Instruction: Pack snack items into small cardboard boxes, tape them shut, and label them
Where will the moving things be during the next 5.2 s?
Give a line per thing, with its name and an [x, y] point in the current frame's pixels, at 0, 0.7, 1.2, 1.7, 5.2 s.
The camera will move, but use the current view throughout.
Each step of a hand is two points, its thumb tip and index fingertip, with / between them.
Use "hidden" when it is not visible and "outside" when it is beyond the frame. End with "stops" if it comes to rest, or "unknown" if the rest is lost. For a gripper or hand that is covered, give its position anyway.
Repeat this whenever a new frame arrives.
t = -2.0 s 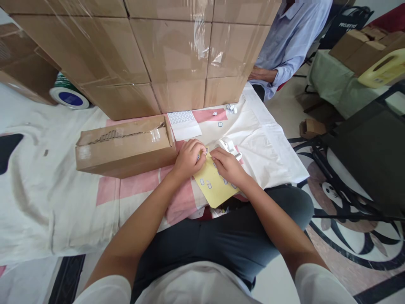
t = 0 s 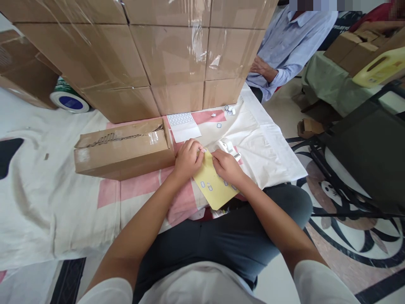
small taped cardboard box: [124, 149] [124, 149] [124, 149] [124, 149] [265, 84]
yellow label sheet: [215, 184] [215, 184] [215, 184] [215, 184] [205, 178]
left hand: [202, 150]/[202, 153] [202, 150]/[202, 152] [201, 149]/[201, 152] [201, 149]/[201, 151] [130, 155]/[136, 154]
right hand: [214, 158]/[209, 163] [214, 158]/[210, 162] [214, 158]/[210, 162] [214, 158]/[211, 162] [251, 104]/[283, 97]

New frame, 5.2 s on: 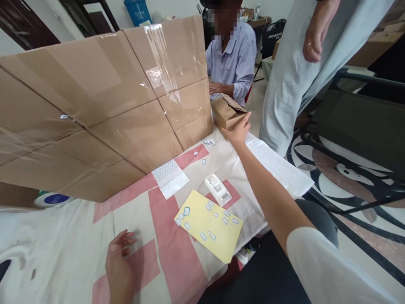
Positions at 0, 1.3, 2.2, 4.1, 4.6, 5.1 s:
small taped cardboard box: [228, 112] [220, 111] stops
open-flap cardboard box: [16, 196] outside outside hidden outside outside
left hand: [117, 241]/[126, 233] [42, 192]/[9, 199] [50, 187]/[28, 189] unknown
right hand: [224, 132]/[250, 116] [47, 208]/[39, 193] outside unknown

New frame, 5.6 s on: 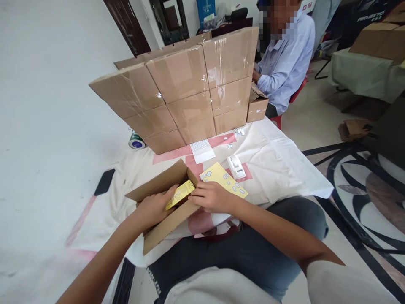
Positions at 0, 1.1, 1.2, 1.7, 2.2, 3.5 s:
open-flap cardboard box: [165, 205] [176, 202] [176, 201] [176, 197] [172, 202] [172, 187]
left hand: [173, 205]/[177, 186] [155, 211]/[155, 205] [159, 213]/[157, 199] [167, 204]/[166, 187] [167, 197]/[162, 186] [127, 224]/[139, 195]
right hand: [196, 198]/[191, 199] [201, 216]/[206, 200] [201, 217]/[204, 200] [195, 222]/[201, 200] [198, 218]/[200, 194] [202, 190]/[206, 192]

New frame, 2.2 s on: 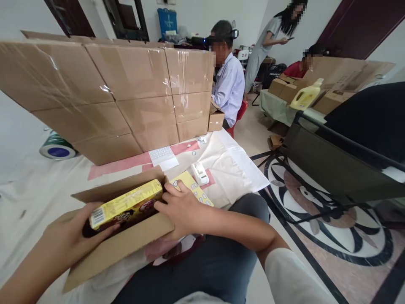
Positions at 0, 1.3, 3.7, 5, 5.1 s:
open-flap cardboard box: [120, 226] [121, 207] [131, 209] [123, 209] [123, 209]
left hand: [112, 222]/[104, 207] [17, 291]/[55, 229] [89, 228]/[95, 202] [203, 179]/[190, 164] [206, 181]/[194, 163]
right hand: [159, 238]/[161, 208] [164, 203]/[169, 204] [160, 199]/[152, 195] [200, 170]/[203, 166] [200, 171]/[203, 166]

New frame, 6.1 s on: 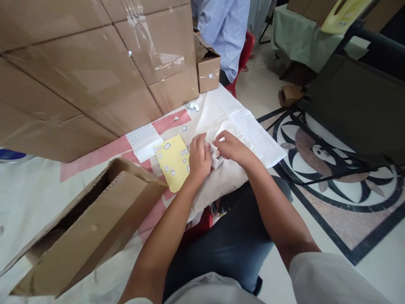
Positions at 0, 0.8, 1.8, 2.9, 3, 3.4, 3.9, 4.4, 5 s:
left hand: [207, 144]/[207, 135] [215, 152]/[214, 142] [215, 154]/[213, 143] [214, 148]/[214, 143] [212, 147]/[213, 141] [212, 148]/[211, 143] [213, 148]/[212, 145] [201, 141]/[205, 145] [205, 144]/[207, 146]
right hand: [212, 143]/[216, 142] [222, 161]/[227, 157] [229, 168]/[236, 166] [224, 164]/[223, 172] [223, 163]/[223, 172] [223, 164]/[225, 173] [224, 165]/[227, 174] [225, 167]/[228, 176] [228, 138]/[228, 147]

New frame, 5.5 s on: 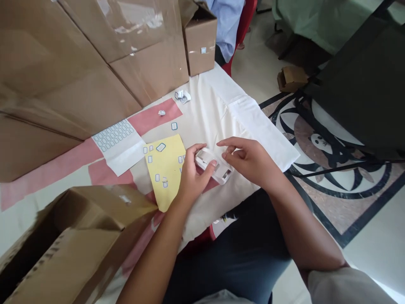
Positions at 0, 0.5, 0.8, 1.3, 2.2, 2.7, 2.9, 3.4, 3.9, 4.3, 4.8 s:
left hand: [214, 161]/[205, 145] [216, 164]/[211, 152] [216, 163]/[210, 150] [212, 160]/[211, 150] [208, 159]/[207, 165] [202, 156]/[203, 162] [203, 157]/[203, 161] [197, 151]/[194, 157] [210, 152]/[198, 161] [206, 153]/[196, 158] [199, 148]/[187, 155]
right hand: [222, 154]/[217, 147] [223, 160]/[209, 139] [221, 161]/[212, 133] [217, 161]/[209, 129] [217, 164]/[209, 129] [216, 167]/[207, 130] [215, 166]/[207, 130] [214, 165]/[206, 130] stops

